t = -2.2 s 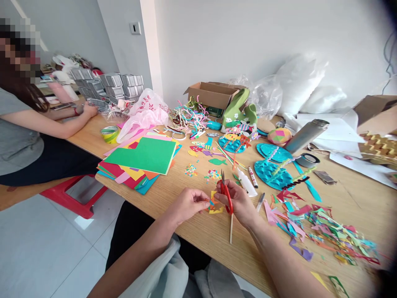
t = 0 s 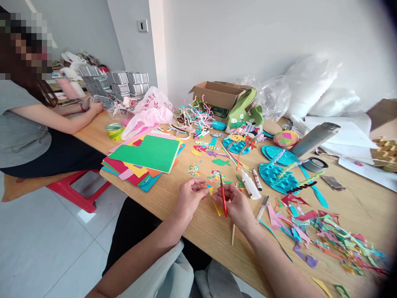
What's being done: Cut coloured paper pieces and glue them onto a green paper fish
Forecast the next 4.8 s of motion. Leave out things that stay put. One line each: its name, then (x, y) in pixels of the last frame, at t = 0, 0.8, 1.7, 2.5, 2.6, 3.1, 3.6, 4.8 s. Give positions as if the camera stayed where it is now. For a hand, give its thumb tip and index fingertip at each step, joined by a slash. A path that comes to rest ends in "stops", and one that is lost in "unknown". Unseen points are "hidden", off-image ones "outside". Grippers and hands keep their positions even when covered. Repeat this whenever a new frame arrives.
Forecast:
red-handled scissors: (223, 195) (223, 196) (223, 197) (223, 197) (223, 197) (225, 196) (224, 196) (217, 203)
green paper fish with coloured patches: (208, 188) (210, 189) (211, 190) (211, 194) (211, 194) (210, 193) (212, 196) (199, 180)
yellow paper scrap: (216, 204) (218, 206) (219, 207) (219, 208) (219, 208) (217, 202) (218, 205) (211, 179)
left hand: (210, 190)/(206, 183) (213, 193)/(209, 184) (213, 194)/(209, 184) (215, 194)/(212, 191) (215, 193)/(213, 192) (213, 193)/(212, 194) (216, 196)/(213, 201) (204, 177)/(203, 182)
right hand: (210, 197)/(220, 193) (210, 197)/(221, 193) (212, 197)/(220, 194) (211, 197)/(220, 194) (211, 197)/(220, 194) (213, 195)/(222, 192) (212, 197)/(221, 193) (210, 199)/(217, 202)

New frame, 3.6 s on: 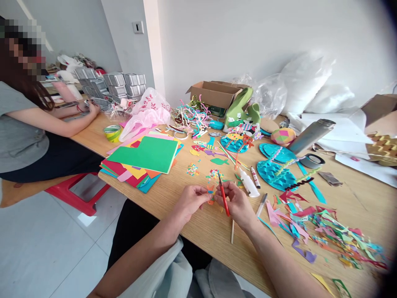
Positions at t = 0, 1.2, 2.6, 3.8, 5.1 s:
red-handled scissors: (223, 195) (216, 202) stops
green paper fish with coloured patches: (210, 195) (197, 180) (199, 181) (201, 181) (203, 183)
yellow paper scrap: (216, 204) (208, 179) (208, 183) (212, 179) (219, 181)
left hand: (215, 195)/(212, 200) (202, 177)/(201, 182) (204, 179)/(203, 183) (205, 179)/(204, 185) (206, 181)/(205, 188)
right hand: (210, 196)/(220, 192) (209, 199)/(216, 201) (210, 198)/(218, 203) stops

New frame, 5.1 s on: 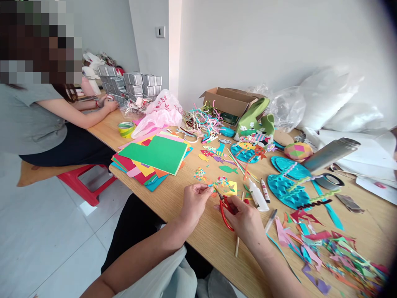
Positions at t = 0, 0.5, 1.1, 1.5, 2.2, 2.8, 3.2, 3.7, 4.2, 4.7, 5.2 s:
red-handled scissors: (225, 209) (225, 208) (224, 207) (225, 207) (239, 203) (239, 203) (238, 204) (236, 212) (234, 224) stops
green paper fish with coloured patches: (212, 189) (212, 189) (212, 189) (212, 190) (219, 197) (221, 202) (222, 203) (208, 197) (203, 198) stops
left hand: (215, 188)/(213, 194) (215, 189)/(212, 195) (216, 189)/(213, 195) (216, 189)/(213, 194) (223, 195)/(221, 200) (221, 196)/(221, 202) (224, 201)/(223, 204) (211, 193)/(207, 196) (208, 196)/(203, 198) (207, 199)/(203, 200) (207, 200)/(202, 202)
right hand: (220, 204)/(227, 210) (220, 205)/(228, 211) (219, 205)/(228, 211) (220, 205)/(229, 211) (224, 201)/(231, 199) (227, 198)/(230, 198) (226, 200)/(230, 199) (227, 208)/(230, 216) (222, 222)/(225, 232) stops

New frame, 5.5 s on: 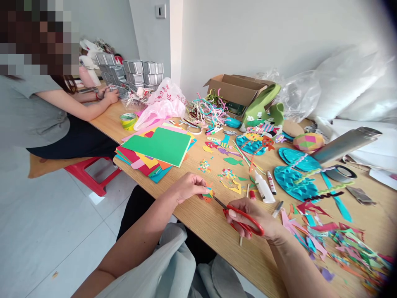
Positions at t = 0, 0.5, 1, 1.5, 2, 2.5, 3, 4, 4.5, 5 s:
right hand: (227, 216)/(229, 225) (227, 214)/(229, 225) (227, 213)/(231, 224) (227, 213)/(230, 224) (227, 213)/(229, 224) (230, 210)/(231, 225) (231, 209)/(231, 226) stops

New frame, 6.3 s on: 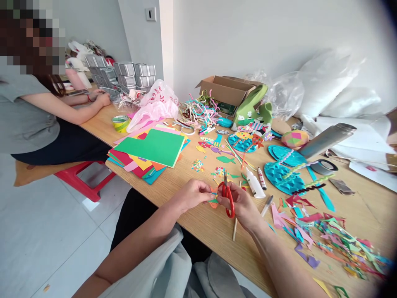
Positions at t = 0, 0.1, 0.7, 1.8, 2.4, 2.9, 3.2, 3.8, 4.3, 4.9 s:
red-handled scissors: (228, 196) (228, 195) (233, 192) (232, 191) (246, 184) stops
green paper fish with coloured patches: (214, 199) (214, 199) (216, 192) (217, 192) (233, 180) (231, 179) stops
left hand: (217, 197)/(214, 200) (217, 191)/(215, 195) (223, 194)/(219, 197) (220, 194)/(217, 196) (234, 183)/(229, 186) (234, 184)/(226, 187) (232, 176)/(227, 182) (232, 184)/(228, 186) stops
right hand: (216, 200)/(222, 193) (217, 199)/(223, 192) (221, 193)/(228, 188) (220, 193)/(227, 189) (236, 180)/(242, 182) (232, 181)/(239, 181) stops

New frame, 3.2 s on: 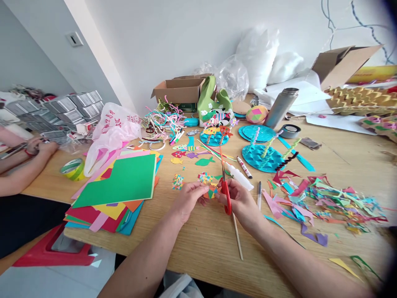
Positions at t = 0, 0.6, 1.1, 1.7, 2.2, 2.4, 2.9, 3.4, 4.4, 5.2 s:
red-handled scissors: (226, 194) (227, 192) (225, 193) (227, 193) (224, 194) (222, 196) (221, 202) (214, 207) stops
green paper fish with coloured patches: (212, 191) (212, 191) (212, 192) (211, 193) (210, 195) (210, 198) (201, 182) stops
left hand: (211, 187)/(210, 195) (216, 196)/(213, 198) (215, 197)/(212, 200) (215, 195)/(212, 199) (214, 197)/(212, 199) (214, 200)/(211, 201) (202, 183)/(200, 184) (200, 181)/(198, 181) (201, 180)/(200, 183) (204, 181)/(202, 185)
right hand: (213, 194)/(222, 189) (213, 194)/(221, 189) (212, 195)/(221, 189) (215, 194)/(221, 189) (211, 199)/(220, 191) (209, 202)/(218, 194) (211, 200)/(217, 197) (208, 203)/(215, 206) stops

